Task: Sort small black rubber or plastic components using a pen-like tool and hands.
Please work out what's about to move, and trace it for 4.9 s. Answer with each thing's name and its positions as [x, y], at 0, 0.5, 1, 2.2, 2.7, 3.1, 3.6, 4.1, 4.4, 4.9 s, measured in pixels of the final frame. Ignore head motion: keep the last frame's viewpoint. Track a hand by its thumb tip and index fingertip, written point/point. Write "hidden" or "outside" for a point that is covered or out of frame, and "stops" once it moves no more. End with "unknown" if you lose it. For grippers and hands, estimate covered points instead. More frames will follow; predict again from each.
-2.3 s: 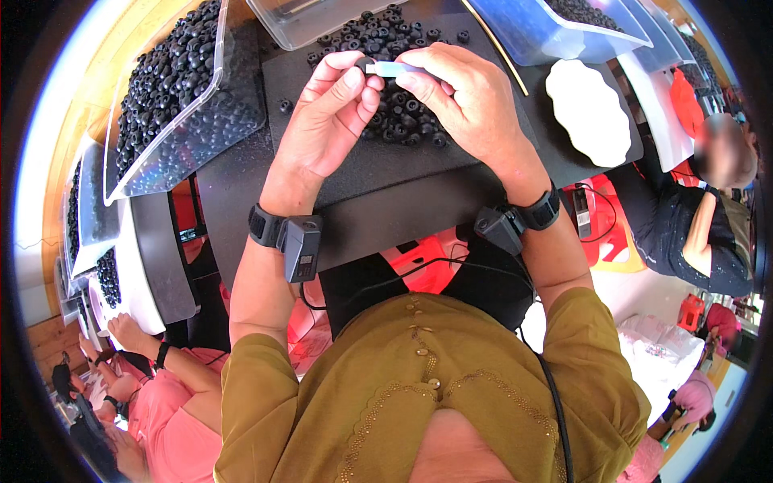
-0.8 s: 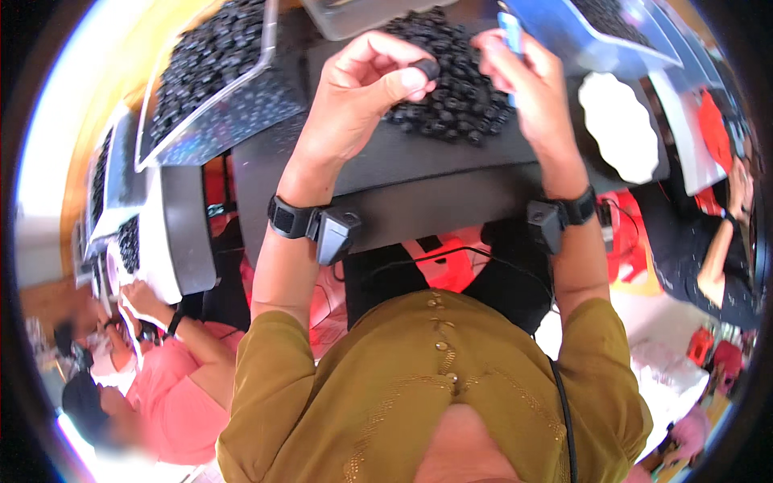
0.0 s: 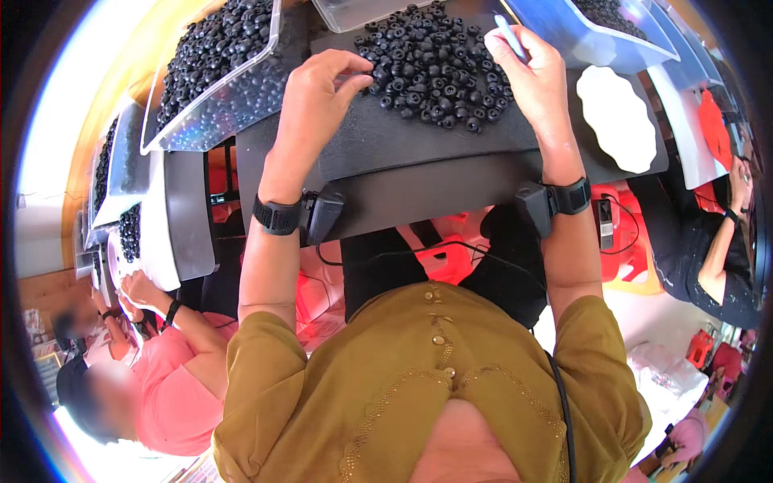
light blue pen-like tool: [511, 39] [495, 47] [486, 53] [468, 61] [434, 68] [434, 68] [437, 72] [449, 61] [458, 53] [462, 51]
small black rubber cap: hidden [371, 86] [391, 51] [413, 69] [401, 61] [402, 63] [404, 65] [430, 88] [419, 74] [413, 74]
left hand: [369, 82]/[369, 69] [377, 95]/[379, 78] [386, 55]/[391, 43] [396, 69]/[410, 60] [383, 67]/[397, 51] [384, 67]/[395, 52] [390, 68]/[396, 57] [418, 99]/[424, 86] [401, 75]/[408, 68] [397, 76]/[405, 65]
right hand: [489, 38]/[495, 39] [478, 51]/[484, 45] [463, 58]/[470, 49] [448, 73]/[456, 60] [439, 80]/[441, 72] [439, 80]/[443, 72] [443, 83]/[454, 80] [482, 35]/[480, 43] [434, 69]/[431, 69] [438, 70]/[435, 67]

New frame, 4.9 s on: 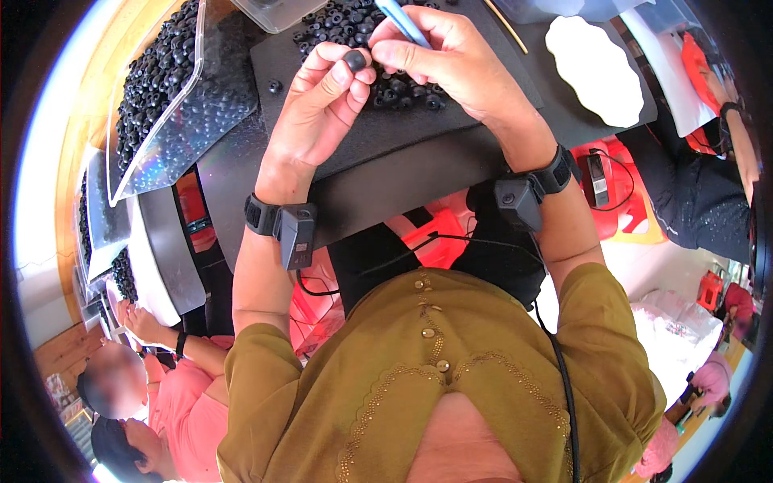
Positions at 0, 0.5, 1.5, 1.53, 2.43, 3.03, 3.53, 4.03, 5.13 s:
light blue pen-like tool: [405, 23] [428, 0] [428, 13] [426, 13] [371, 55] [370, 54] [370, 55] [364, 57] [401, 28]
small black rubber cap: [274, 87] [274, 87] [302, 43] [302, 39] [333, 47] [332, 50] [332, 52] [325, 54] [357, 67]
left hand: [336, 66]/[343, 53] [122, 74]/[112, 62] [300, 54]/[304, 31] [302, 50]/[307, 26] [314, 61]/[324, 33] [313, 65]/[325, 42] [309, 58]/[323, 43] [304, 61]/[319, 51] [341, 72]/[342, 58]
right hand: [380, 50]/[378, 47] [404, 16]/[400, 19] [406, 21]/[407, 21] [406, 19]/[406, 20] [375, 65]/[386, 57] [376, 65]/[390, 56] [377, 66]/[387, 58] [371, 66]/[382, 59] [379, 47]/[371, 52]

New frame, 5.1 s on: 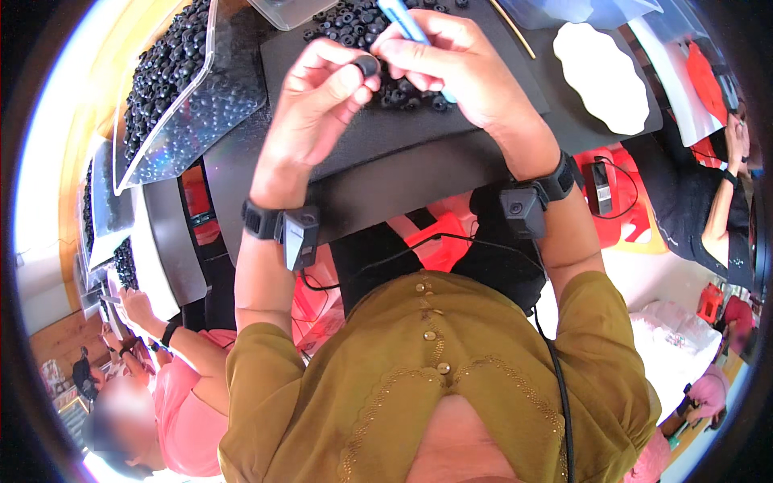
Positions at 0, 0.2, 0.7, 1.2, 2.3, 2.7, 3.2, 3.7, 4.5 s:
light blue pen-like tool: [409, 29] [474, 24] [433, 10] [392, 25] [373, 61] [371, 64] [370, 62] outside [398, 34]
small black rubber cap: [365, 66] [145, 30] hidden hidden hidden hidden hidden hidden hidden
small black rubber cap: hidden hidden [313, 92] [322, 50] [328, 57] [334, 60] [333, 60] [341, 66] [364, 73]
left hand: [349, 71]/[350, 57] [155, 38]/[145, 32] [320, 100]/[309, 83] [305, 60]/[323, 38] [304, 66]/[320, 43] [313, 72]/[322, 50] [318, 67]/[319, 56] [332, 76]/[331, 64] [352, 79]/[355, 60]
right hand: [388, 47]/[379, 52] outside/[427, 5] [408, 24]/[406, 29] [398, 33]/[396, 44] [378, 73]/[380, 60] [377, 73]/[381, 63] [381, 70]/[382, 58] outside/[422, 13] [372, 58]/[375, 62]

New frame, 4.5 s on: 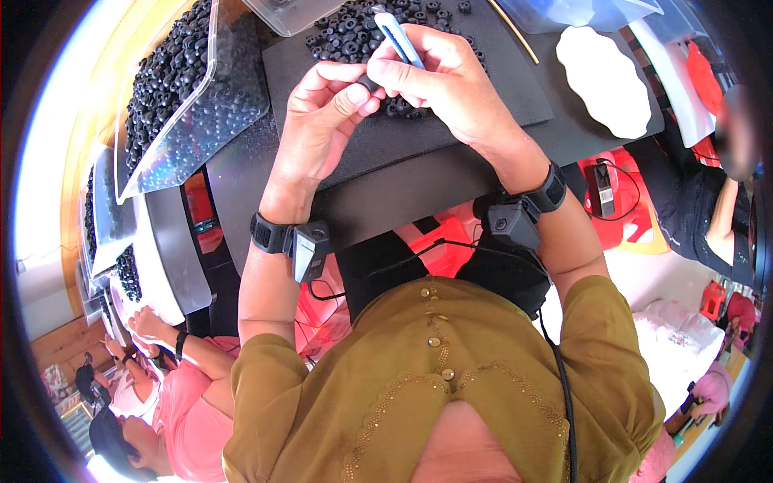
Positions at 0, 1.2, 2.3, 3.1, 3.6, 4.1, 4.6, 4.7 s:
light blue pen-like tool: [401, 43] [436, 23] [375, 72] [365, 87] [389, 60] [370, 77] stops
small black rubber cap: hidden [317, 85] [325, 70] [340, 73] [330, 73] stops
left hand: [354, 89]/[358, 70] [327, 92]/[315, 75] [306, 83]/[314, 56] [314, 82]/[338, 59] [306, 80]/[323, 66] [310, 84]/[323, 66] [312, 86]/[320, 70] [317, 91]/[327, 75]
right hand: [375, 69]/[378, 72] [411, 34]/[414, 36] [378, 83]/[386, 75] [366, 104]/[346, 66] [382, 81]/[383, 57] [379, 88]/[385, 80] [378, 86]/[389, 79] [380, 77]/[393, 73]

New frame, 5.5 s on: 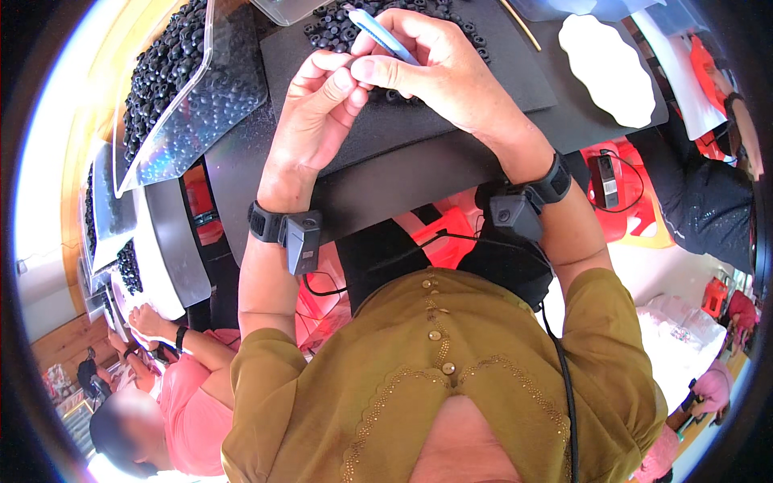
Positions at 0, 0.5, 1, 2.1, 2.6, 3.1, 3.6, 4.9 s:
light blue pen-like tool: [384, 37] [452, 13] [438, 9] [381, 44] [369, 58] [363, 62] [360, 63] [408, 16]
small black rubber cap: [351, 65] [130, 38] hidden hidden hidden hidden hidden hidden
small black rubber cap: hidden hidden [351, 90] [324, 58] [317, 59] [325, 60] stops
left hand: [337, 75]/[341, 60] [133, 49]/[125, 40] [351, 98]/[351, 77] [296, 64]/[318, 40] [295, 70]/[312, 46] [301, 72]/[318, 45] [303, 69]/[314, 52] [292, 66]/[304, 52]
right hand: [357, 69]/[362, 62] [408, 8]/[401, 9] [406, 13]/[404, 15] [384, 55]/[383, 45] [375, 68]/[373, 56] [373, 72]/[371, 61] [372, 69]/[373, 58] [383, 30]/[369, 36]

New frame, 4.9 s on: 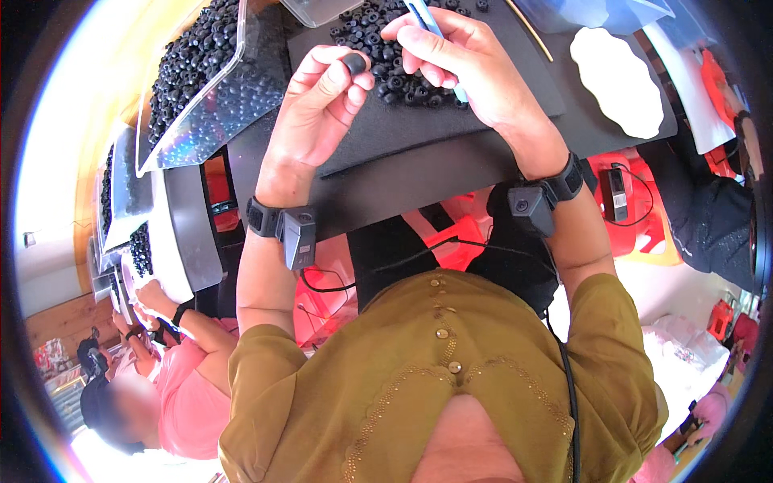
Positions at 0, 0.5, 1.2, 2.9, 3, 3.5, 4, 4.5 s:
light blue pen-like tool: [429, 24] [465, 16] [459, 16] [390, 62] [390, 62] [388, 45] [410, 29] [414, 37]
small black rubber cap: hidden hidden [363, 52] [355, 59] [355, 59] [361, 69] [378, 65] [352, 57]
left hand: [321, 63]/[333, 51] [305, 40]/[307, 16] [347, 50]/[361, 39] [334, 68]/[344, 46] [334, 68]/[344, 46] [347, 79]/[355, 64] [359, 70]/[368, 58] [333, 66]/[339, 49]
right hand: [406, 35]/[393, 40] [435, 10]/[423, 14] [431, 15]/[425, 22] [399, 69]/[397, 54] [399, 69]/[397, 55] [404, 51]/[405, 49] [389, 48]/[382, 47] [388, 64]/[386, 49]

